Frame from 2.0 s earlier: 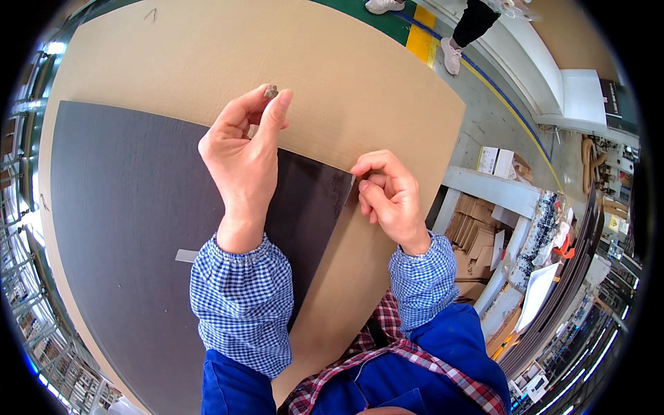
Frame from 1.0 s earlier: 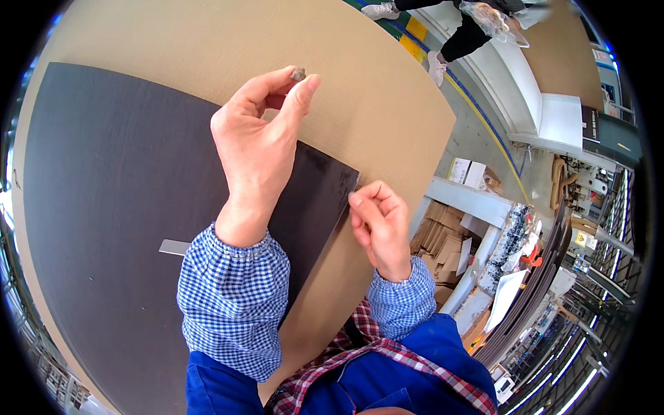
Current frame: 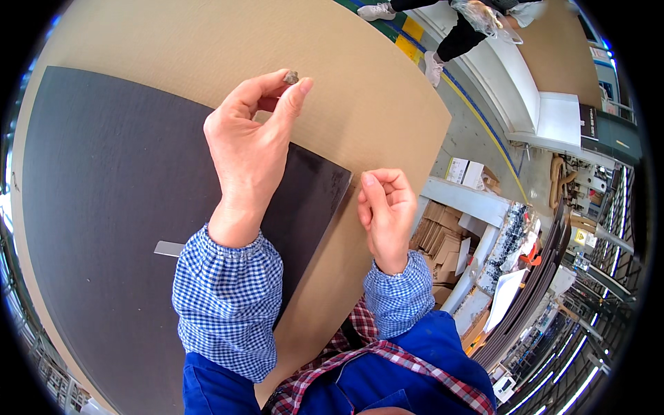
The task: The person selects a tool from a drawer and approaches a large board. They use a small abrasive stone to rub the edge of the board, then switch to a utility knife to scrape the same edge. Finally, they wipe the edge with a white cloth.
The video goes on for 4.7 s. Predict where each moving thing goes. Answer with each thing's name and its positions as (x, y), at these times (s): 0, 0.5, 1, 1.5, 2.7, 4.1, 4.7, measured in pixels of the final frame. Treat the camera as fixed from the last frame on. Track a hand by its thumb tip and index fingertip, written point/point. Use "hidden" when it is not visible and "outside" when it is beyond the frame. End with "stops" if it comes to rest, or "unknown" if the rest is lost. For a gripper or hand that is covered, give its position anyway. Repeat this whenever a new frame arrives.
right hand: (366, 174)/(367, 180) (364, 177)/(369, 178) (372, 177)/(370, 178) (363, 177)/(380, 188) (363, 176)/(379, 190) (366, 166)/(373, 178) (369, 170)/(373, 174)

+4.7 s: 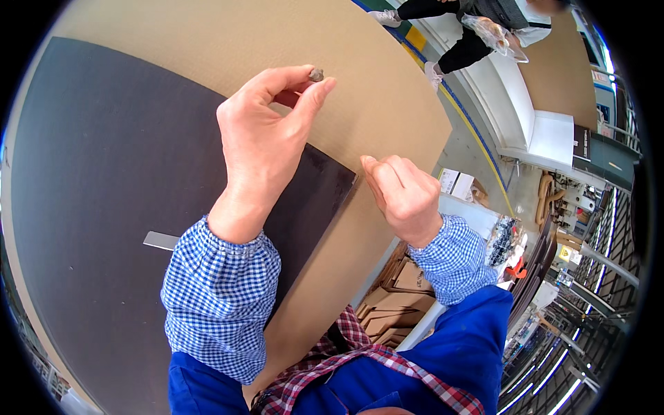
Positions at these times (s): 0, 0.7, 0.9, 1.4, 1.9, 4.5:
right hand: (371, 175)/(375, 179) (376, 184)/(363, 177) (365, 193)/(362, 184) (351, 197)/(353, 188) stops

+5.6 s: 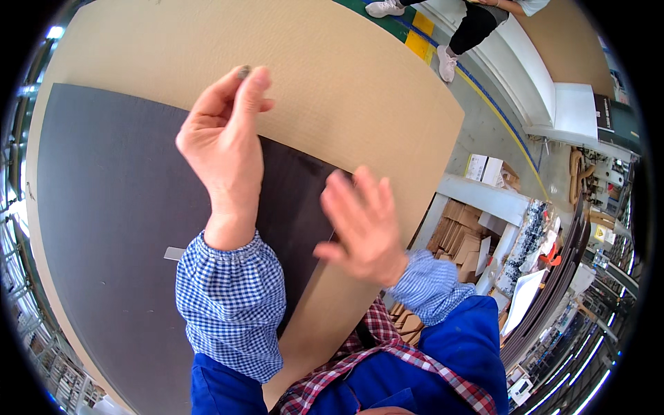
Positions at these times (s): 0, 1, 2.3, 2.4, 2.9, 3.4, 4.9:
small gray-brown abrasive stone: (244, 72) (205, 72) hidden hidden hidden hidden hidden
blue touch-up marker: hidden hidden hidden hidden hidden (488, 360) (495, 402)
left hand: (258, 71)/(250, 68) (215, 70)/(221, 69) (225, 75)/(225, 69) (212, 78)/(214, 71) (325, 212)/(331, 200) (475, 346)/(479, 341) (467, 381)/(469, 378)
right hand: (318, 247)/(328, 194) (374, 139)/(409, 114) (369, 204)/(387, 194) (371, 230)/(390, 231) (416, 341)/(416, 338) (474, 359)/(478, 354) (500, 396)/(488, 398)

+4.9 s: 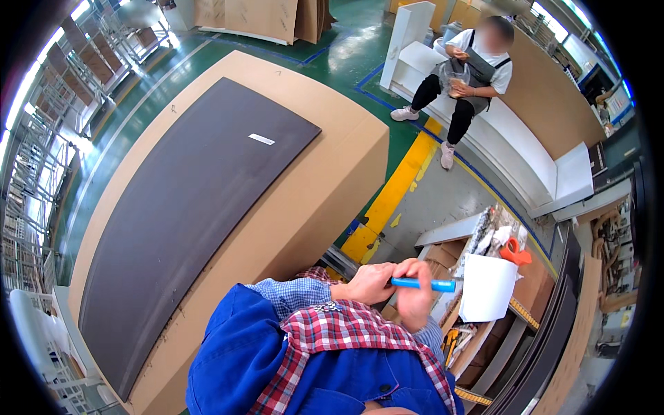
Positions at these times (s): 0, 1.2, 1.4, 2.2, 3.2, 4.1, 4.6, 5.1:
blue touch-up marker: (423, 284) (346, 136) stops
black marker cap: (389, 281) (308, 116) (303, 113) (312, 120) stops
left hand: (397, 284)/(397, 275) (315, 110)/(310, 115) (309, 107)/(305, 111) (316, 117)/(310, 119) stops
right hand: (422, 268)/(412, 278) (346, 137)/(345, 139) (342, 146)/(346, 147) stops

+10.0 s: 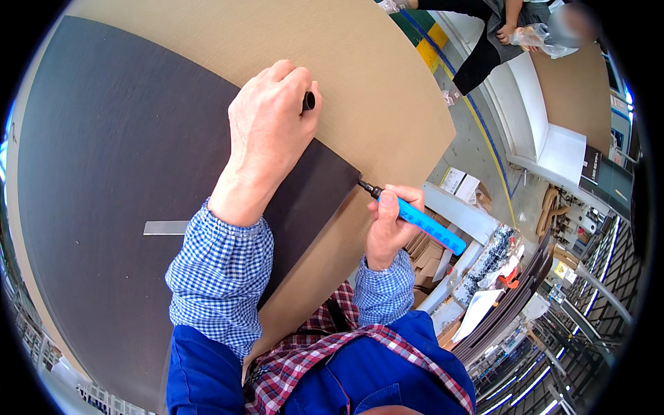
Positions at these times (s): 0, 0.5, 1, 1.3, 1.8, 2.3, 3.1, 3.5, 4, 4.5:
blue touch-up marker: (414, 217) (414, 216) (414, 216) (413, 217) (418, 213) (420, 220) (401, 230) (405, 236) (395, 241) (414, 238)
black marker cap: (308, 101) (307, 101) (309, 100) (307, 101) (307, 102) (304, 104) (296, 104) (302, 107) (303, 105) (311, 116)
left hand: (311, 88)/(295, 98) (315, 84)/(296, 94) (312, 86)/(297, 95) (314, 84)/(296, 95) (314, 86)/(296, 96) (313, 87)/(297, 97) (308, 88)/(291, 100) (312, 92)/(298, 104) (312, 92)/(299, 103) (331, 99)/(313, 113)
right hand: (381, 190)/(389, 189) (383, 191)/(390, 189) (380, 189)/(389, 188) (380, 190)/(390, 189) (385, 187)/(392, 186) (396, 195)/(398, 185) (364, 194)/(376, 196) (370, 195)/(385, 196) (364, 198)/(382, 194) (383, 199)/(402, 194)

